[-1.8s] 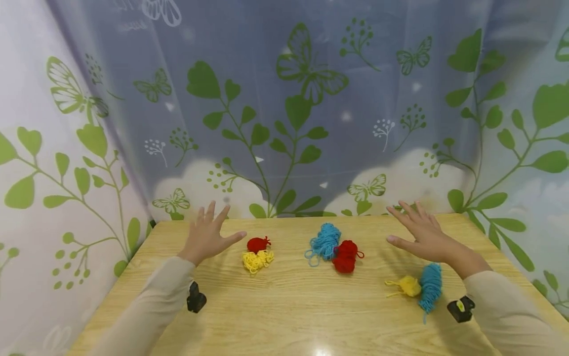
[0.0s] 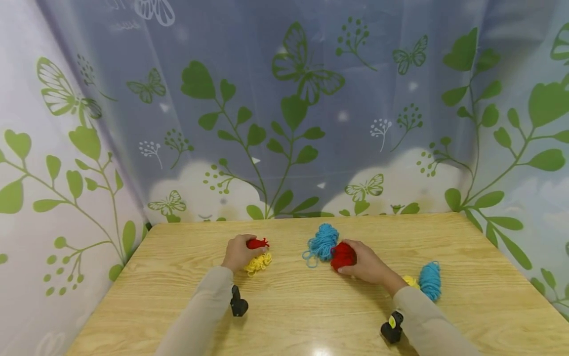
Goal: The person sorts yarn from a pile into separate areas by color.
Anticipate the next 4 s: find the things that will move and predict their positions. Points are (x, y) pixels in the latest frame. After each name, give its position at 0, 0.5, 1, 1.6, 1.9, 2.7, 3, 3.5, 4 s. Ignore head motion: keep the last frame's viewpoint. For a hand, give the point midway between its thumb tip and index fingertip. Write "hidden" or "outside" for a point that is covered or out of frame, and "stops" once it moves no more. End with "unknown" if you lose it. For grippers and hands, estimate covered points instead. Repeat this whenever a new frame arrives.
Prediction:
large red yarn bundle: (343, 257) (343, 256) (340, 265) (315, 290) (311, 298) stops
small red yarn ball: (256, 244) (256, 245) (257, 245) (257, 244) (257, 244) (254, 242) (252, 233) (263, 247) (274, 276)
left hand: (263, 239) (263, 240) (263, 240) (264, 240) (264, 240) (261, 237) (260, 229) (271, 241) (281, 269)
right hand: (338, 250) (340, 251) (336, 260) (312, 283) (306, 290) stops

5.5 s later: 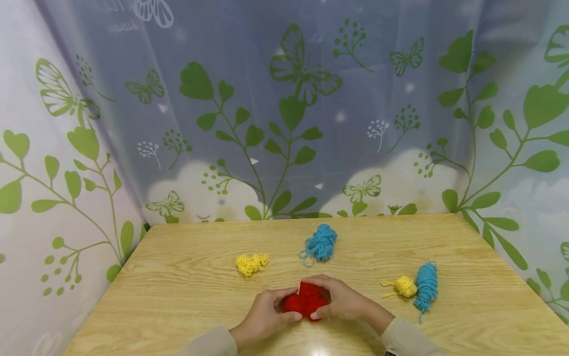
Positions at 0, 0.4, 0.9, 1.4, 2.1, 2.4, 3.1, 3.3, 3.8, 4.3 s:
left hand: (301, 294) (299, 294) (287, 274) (259, 252) (255, 257) stops
right hand: (305, 290) (304, 290) (304, 290) (304, 289) (304, 289) (304, 290) (305, 290) (311, 282) (357, 266) (393, 270)

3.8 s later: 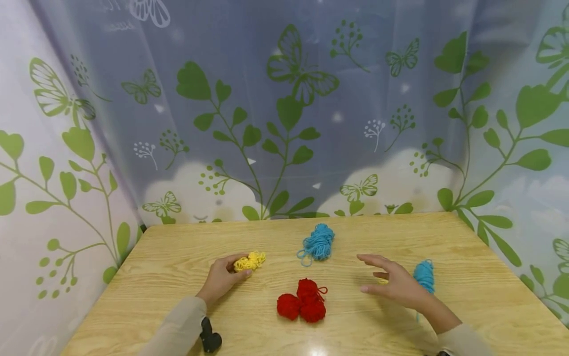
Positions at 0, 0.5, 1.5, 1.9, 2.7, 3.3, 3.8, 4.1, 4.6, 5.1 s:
small yellow yarn ball: (402, 284) (402, 284) (398, 284) (398, 284) (366, 256) (317, 248) (276, 251) (263, 250) (258, 260) (256, 265)
right hand: (355, 265) (390, 268) (389, 278) (389, 279) (360, 251) (312, 245) (273, 245) (262, 245) (260, 257) (257, 262)

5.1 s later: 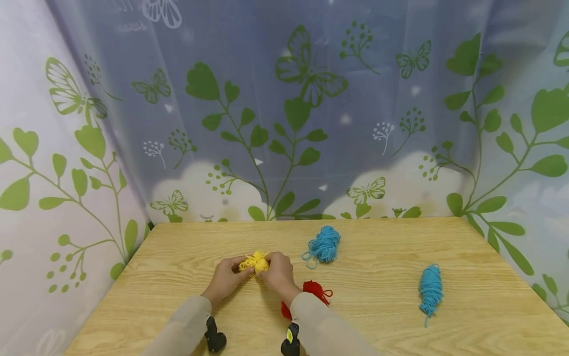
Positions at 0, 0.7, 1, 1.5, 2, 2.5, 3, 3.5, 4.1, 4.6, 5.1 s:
left hand: (257, 260) (257, 259) (257, 259) (257, 259) (257, 259) (257, 259) (256, 259) (257, 259) (257, 259) (255, 247) (286, 221)
right hand: (262, 262) (262, 261) (263, 261) (270, 254) (295, 246) (348, 243) (403, 258) (423, 268) stops

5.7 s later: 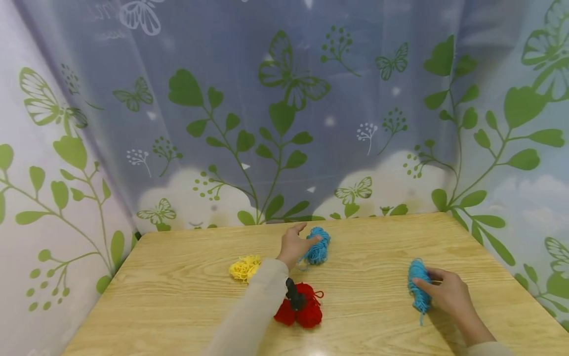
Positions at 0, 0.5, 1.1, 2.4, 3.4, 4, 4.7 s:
loose blue yarn bundle with loops: (317, 245) (318, 245) (318, 244) (361, 246) (401, 276) stops
left hand: (312, 227) (316, 236) (315, 239) (352, 238) (392, 272) (392, 272) (383, 264)

